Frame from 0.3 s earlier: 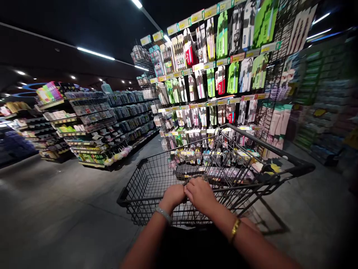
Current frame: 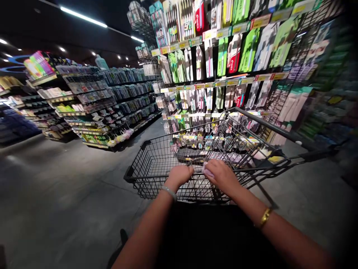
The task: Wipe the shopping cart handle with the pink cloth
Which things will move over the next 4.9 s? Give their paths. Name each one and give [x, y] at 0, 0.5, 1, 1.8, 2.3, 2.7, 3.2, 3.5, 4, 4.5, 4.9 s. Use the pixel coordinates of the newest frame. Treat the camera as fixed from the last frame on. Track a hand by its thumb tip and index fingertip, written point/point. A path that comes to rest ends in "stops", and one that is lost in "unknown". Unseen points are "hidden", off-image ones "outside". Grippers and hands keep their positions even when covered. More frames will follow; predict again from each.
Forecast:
pink cloth: [208, 171] [216, 170] [215, 169] [229, 169] [207, 173] [221, 171] [229, 167] [246, 178] [280, 167] [262, 170] [253, 168]
left hand: [192, 166]/[188, 176] [192, 168]/[189, 177] [194, 170]/[193, 183] [196, 169]/[194, 181] [194, 168]/[192, 181] [202, 167]/[198, 171] [214, 175]/[202, 178] [214, 173]/[201, 179] [214, 171]/[202, 177] [216, 170]/[203, 176] [217, 170]/[204, 176]
right hand: [204, 171]/[204, 169] [215, 171]/[213, 168] [215, 173]/[212, 169] [225, 174]/[226, 166] [208, 181]/[205, 171] [222, 164]/[222, 164] [235, 173]/[227, 164] [251, 184]/[244, 177] [281, 175]/[282, 169] [263, 175]/[263, 170] [251, 175]/[253, 171]

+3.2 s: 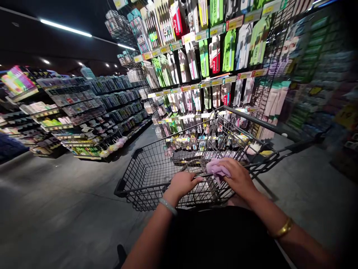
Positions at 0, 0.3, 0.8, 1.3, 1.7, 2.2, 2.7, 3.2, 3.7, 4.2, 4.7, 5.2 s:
pink cloth: [217, 169] [234, 178] [265, 163] [249, 168] [240, 167] [219, 179] [206, 176] [192, 160] [192, 167] [180, 169] [176, 174] [161, 178]
black wire shopping cart: [195, 167] [193, 166] [192, 164] [195, 162] [197, 160] [197, 163] [193, 166] [196, 168] [198, 168] [201, 164] [203, 165] [200, 168]
left hand: [203, 178]/[193, 183] [203, 176]/[191, 184] [203, 174]/[192, 181] [205, 173]/[194, 181] [206, 173]/[194, 180] [206, 173]/[195, 180] [201, 171]/[197, 173] [209, 183]/[194, 155] [197, 169]/[196, 165] [188, 175]/[185, 165] [181, 177]/[177, 170] [168, 176]/[166, 174]
right hand: [223, 174]/[215, 167] [240, 184]/[233, 177] [268, 172]/[267, 165] [251, 173]/[250, 168] [239, 175]/[240, 171] [221, 186]/[217, 179] [209, 185]/[205, 178] [194, 154]/[186, 161] [199, 164]/[202, 169] [197, 166]/[201, 170] [199, 165]/[204, 170] [172, 177]/[183, 178]

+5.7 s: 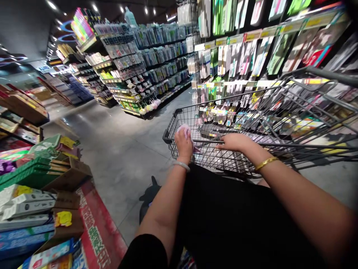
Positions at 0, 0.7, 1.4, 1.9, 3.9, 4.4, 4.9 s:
pink cloth: [186, 134] [188, 151] [207, 164] [212, 159] hidden [231, 170] [239, 171]
left hand: [192, 134]/[188, 130] [184, 148]/[177, 148] [205, 155]/[198, 153] [210, 153]/[204, 152] unknown

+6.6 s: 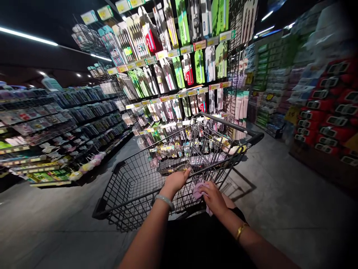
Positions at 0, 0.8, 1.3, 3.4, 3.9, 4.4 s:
pink cloth: [200, 194] [208, 178] [210, 183] [207, 187] [214, 178] [230, 168]
right hand: [208, 193]/[200, 190] [213, 181]/[207, 178] [218, 184]/[212, 181] [217, 188]/[210, 186] [222, 181]/[216, 179] [236, 172]/[232, 167]

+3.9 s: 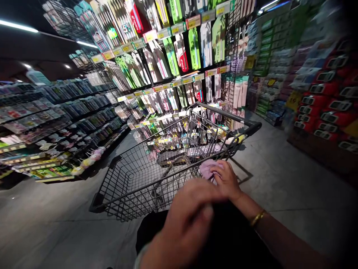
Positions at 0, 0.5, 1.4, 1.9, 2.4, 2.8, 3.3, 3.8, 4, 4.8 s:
pink cloth: [209, 170] [224, 159] [210, 189] [206, 194] [198, 197] [194, 195] [199, 193] [211, 179] [223, 174] [233, 150]
black wire shopping cart: [170, 166] [166, 166] [164, 169] [163, 169] [161, 171] [159, 172] [158, 174] stops
left hand: [208, 211]/[219, 198] [204, 155]/[196, 167] [208, 159]/[198, 172] [207, 160]/[195, 172] [205, 163]/[193, 174] [204, 163]/[193, 173] [205, 163]/[193, 174] stops
right hand: [217, 172]/[210, 170] [231, 162]/[226, 158] [210, 183]/[206, 179] [205, 187]/[204, 183] [197, 190]/[200, 186] [194, 183]/[197, 179] [200, 178]/[200, 174] [210, 172]/[212, 168] [227, 164]/[229, 161] [238, 155]/[235, 149]

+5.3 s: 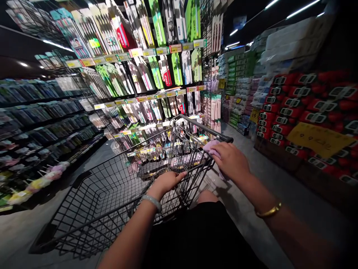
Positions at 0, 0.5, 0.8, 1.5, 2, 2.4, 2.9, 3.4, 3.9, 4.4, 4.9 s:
pink cloth: [213, 150] [201, 146] [200, 149] [180, 166] [163, 183] [179, 172] [180, 169] [162, 177] [153, 182] [149, 188] [158, 193]
black wire shopping cart: [141, 185] [142, 184] [142, 187] [147, 188] [156, 183] [164, 180] [170, 177] [169, 176] [171, 173] [168, 172] [168, 176]
left hand: [187, 171]/[178, 184] [187, 171]/[179, 183] [187, 172]/[178, 184] [158, 181]/[154, 194] [161, 184]/[158, 192] [167, 180]/[165, 189] [140, 187]/[138, 197] [139, 187]/[138, 198] [141, 187]/[141, 199] [142, 188]/[142, 198] [141, 189]/[141, 201]
right hand: [214, 152]/[211, 147] [202, 145]/[205, 145] [201, 149]/[201, 149] [176, 166]/[184, 168] [160, 181]/[167, 181] [176, 170]/[182, 173] [177, 168]/[183, 172] [161, 187]/[159, 183] [157, 193]/[149, 189] [151, 198]/[147, 194] [155, 187]/[152, 185]

